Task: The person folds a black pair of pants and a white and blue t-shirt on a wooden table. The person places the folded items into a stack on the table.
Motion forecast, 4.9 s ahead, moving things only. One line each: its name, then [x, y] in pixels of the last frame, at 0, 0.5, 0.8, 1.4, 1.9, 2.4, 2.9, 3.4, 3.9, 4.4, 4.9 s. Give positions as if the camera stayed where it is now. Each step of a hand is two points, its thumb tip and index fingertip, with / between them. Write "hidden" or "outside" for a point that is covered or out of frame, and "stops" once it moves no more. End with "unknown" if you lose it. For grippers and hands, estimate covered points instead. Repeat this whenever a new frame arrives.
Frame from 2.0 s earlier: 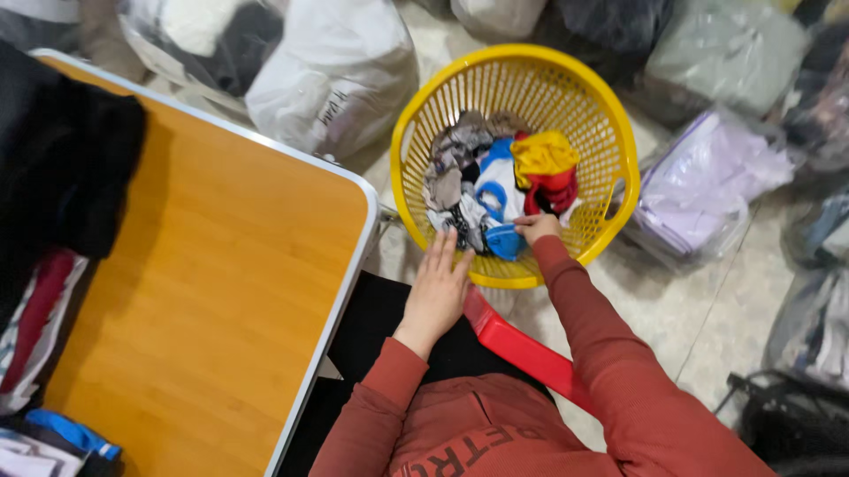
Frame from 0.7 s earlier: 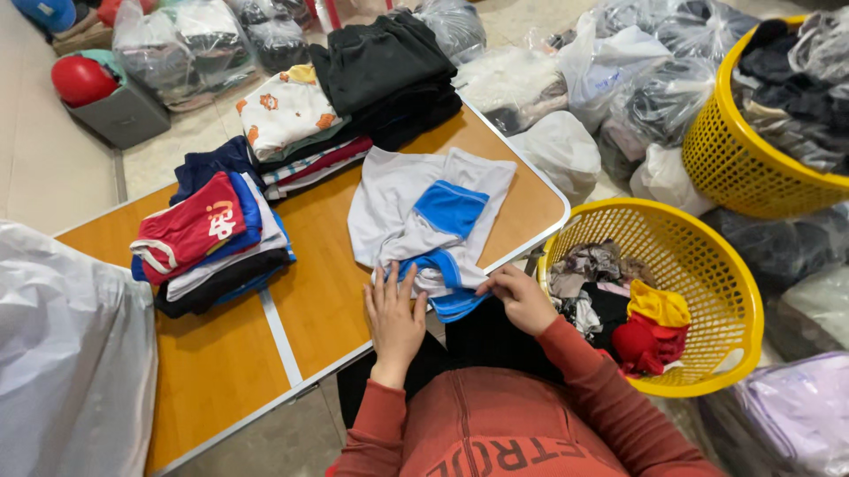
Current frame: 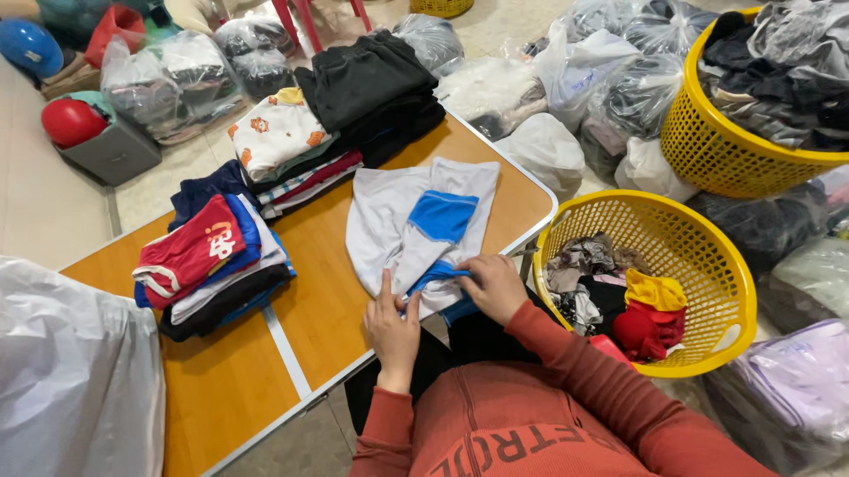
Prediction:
white and blue t-shirt: [422, 232] [422, 243] [428, 242] [442, 261] [447, 267] [450, 270] [449, 270] [455, 275] [449, 275] [442, 274] [444, 280]
left hand: [417, 296]/[390, 274] [402, 295]/[400, 299] [456, 304]/[440, 282] [431, 285]/[443, 296] [438, 292]/[405, 266] [473, 309]/[461, 312] [441, 299]/[437, 308] [421, 295]/[419, 298] [443, 297]/[435, 299] [418, 291]/[425, 297] [405, 291]/[417, 295]
right hand: [460, 278]/[460, 268] [493, 254]/[481, 252] [481, 267]/[467, 265] [470, 317]/[466, 268] [492, 261]/[483, 267] [500, 252]/[497, 247] [467, 299]/[475, 290] [511, 253]/[514, 251] [500, 261]/[504, 256] [469, 294]/[479, 275] [514, 251]/[512, 244]

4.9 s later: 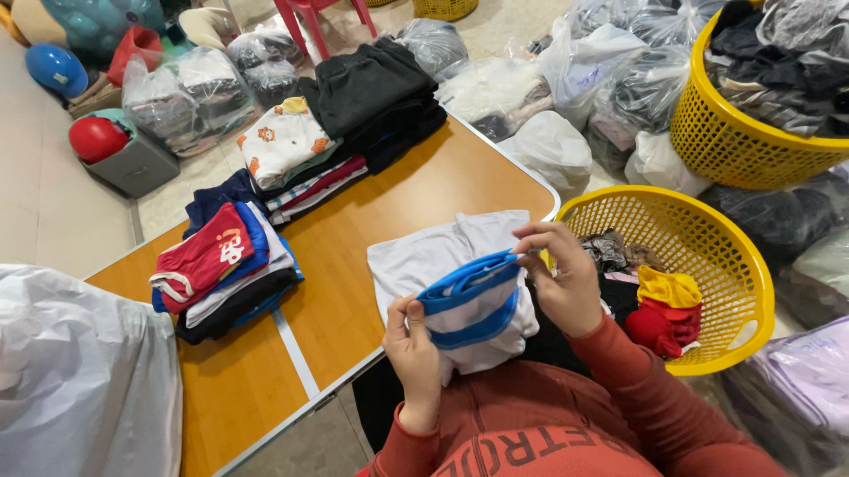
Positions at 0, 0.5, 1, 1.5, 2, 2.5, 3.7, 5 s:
white and blue t-shirt: [452, 289] [452, 286] [452, 288] [452, 286] [453, 293] [461, 291] [447, 308] [478, 338]
left hand: [415, 301]/[427, 303] [465, 308]/[457, 300] [425, 304]/[430, 305] [432, 314]/[431, 292] [395, 277]/[397, 280] [421, 289]/[391, 266] [419, 300]/[412, 287] [425, 298]/[446, 297]
right hand: [521, 259]/[518, 252] [511, 276]/[500, 274] [492, 284]/[480, 265] [474, 299]/[478, 285] [484, 311]/[485, 271] [505, 266]/[494, 275] [489, 284]/[482, 285] [480, 329]/[477, 282]

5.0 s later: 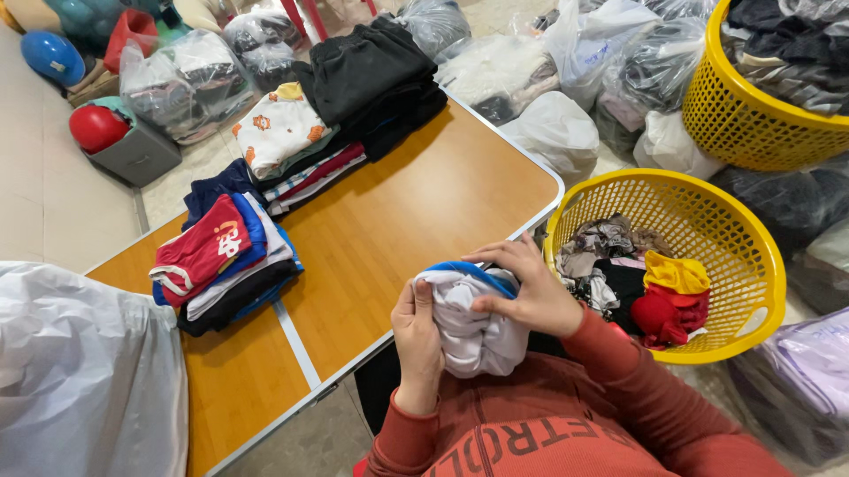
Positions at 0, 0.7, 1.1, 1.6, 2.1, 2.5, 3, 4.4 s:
white and blue t-shirt: [472, 321] [483, 299] [509, 282] [518, 278] [508, 296] [502, 310] [509, 305] [511, 311]
left hand: [419, 281]/[440, 280] [427, 275]/[407, 265] [490, 306]/[489, 307] [494, 305]/[477, 292] [458, 283]/[458, 283] [451, 280]/[449, 282] [485, 297]/[468, 274] [463, 287]/[461, 290]
right hand: [474, 311]/[471, 263] [522, 245]/[507, 260] [553, 222]/[535, 226] [572, 208]/[557, 217] [525, 235]/[525, 214] [501, 277]/[505, 275] [524, 248]/[517, 249] [504, 281]/[498, 272]

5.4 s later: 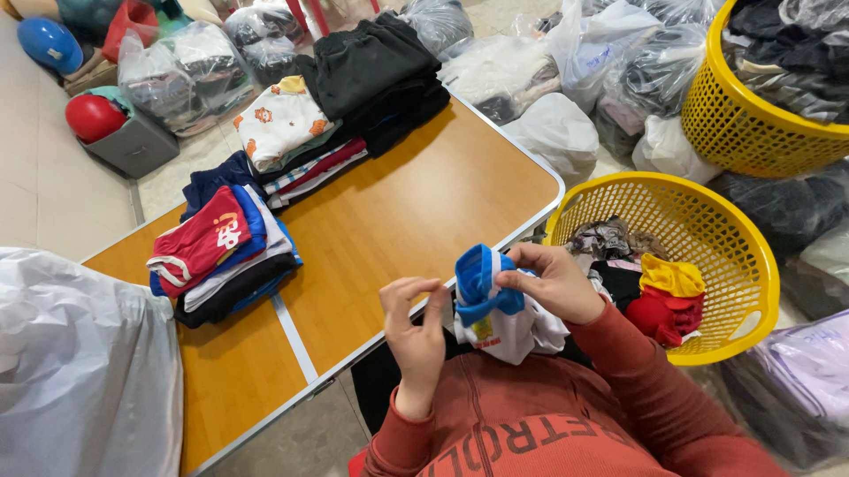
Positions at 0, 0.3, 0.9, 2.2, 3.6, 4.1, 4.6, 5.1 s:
white and blue t-shirt: [504, 310] [504, 304] [505, 311] [493, 311] [467, 274] [507, 286] [498, 296] [498, 290]
left hand: [444, 287]/[433, 283] [476, 297]/[462, 271] [478, 300]/[470, 280] [423, 290]/[424, 286] [362, 258]/[319, 244] [474, 290]/[474, 273] [450, 276]/[445, 272] [434, 274]/[435, 274]
right hand: [502, 280]/[502, 279] [508, 269]/[507, 267] [504, 283]/[505, 266] [486, 286]/[487, 275] [540, 256]/[515, 239] [521, 243]/[496, 243] [499, 288]/[500, 259] [549, 216]/[550, 217]

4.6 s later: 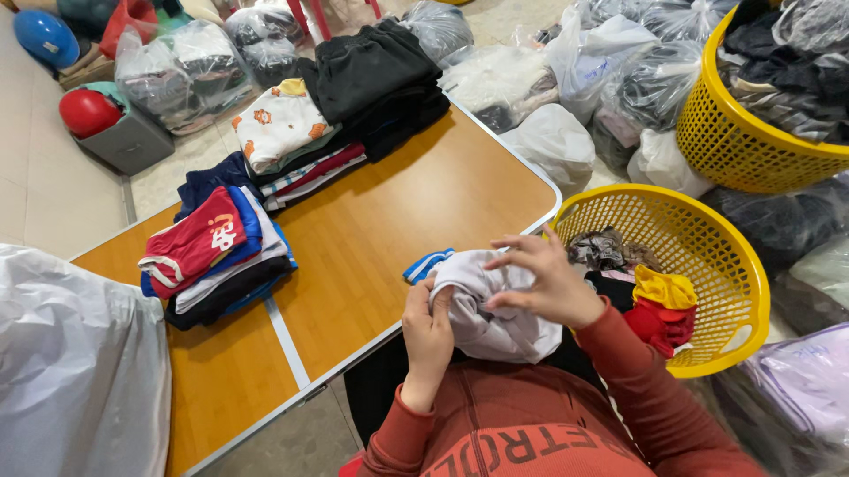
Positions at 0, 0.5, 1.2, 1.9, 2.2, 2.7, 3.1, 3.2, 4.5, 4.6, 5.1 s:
white and blue t-shirt: [494, 307] [493, 301] [475, 310] [508, 289] [490, 253] [461, 277] [422, 263] [422, 266] [432, 289] stops
left hand: [446, 286]/[440, 282] [430, 284]/[430, 284] [399, 280]/[408, 278] [485, 308]/[458, 278] [426, 277]/[420, 277] [372, 265]/[373, 267] [282, 243]/[278, 244] [296, 246]/[284, 241] [364, 286]/[355, 277] [364, 288]/[353, 278] [350, 291]/[344, 290]
right hand: [494, 300]/[496, 270] [545, 229]/[546, 229] [507, 284]/[509, 276] [540, 217]/[534, 213] [512, 123]/[502, 126] [500, 269]/[501, 257] [521, 203]/[526, 201] [506, 211]/[514, 201] [485, 239]/[474, 233] [486, 239]/[475, 233] [483, 224]/[482, 222]

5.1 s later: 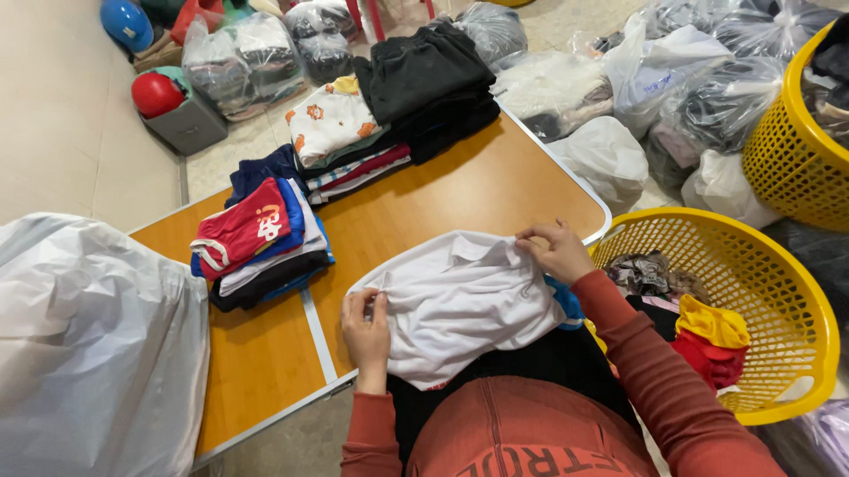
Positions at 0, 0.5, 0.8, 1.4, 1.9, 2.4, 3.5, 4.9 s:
white and blue t-shirt: [456, 305] [456, 278] [461, 275] [452, 276] [445, 308] [459, 311] [452, 305] [451, 234]
left hand: [382, 296]/[377, 294] [340, 242]/[339, 243] [367, 239]/[338, 222] [431, 296]/[412, 269] [417, 349]/[399, 322] [371, 296]/[362, 278] [347, 293]/[332, 296] [438, 248]/[425, 229]
right hand: [522, 242]/[520, 239] [533, 154]/[534, 158] [523, 184]/[528, 164] [488, 285]/[498, 247] [509, 325]/[511, 302] [520, 236]/[507, 226] [513, 216]/[519, 210] [483, 254]/[489, 221]

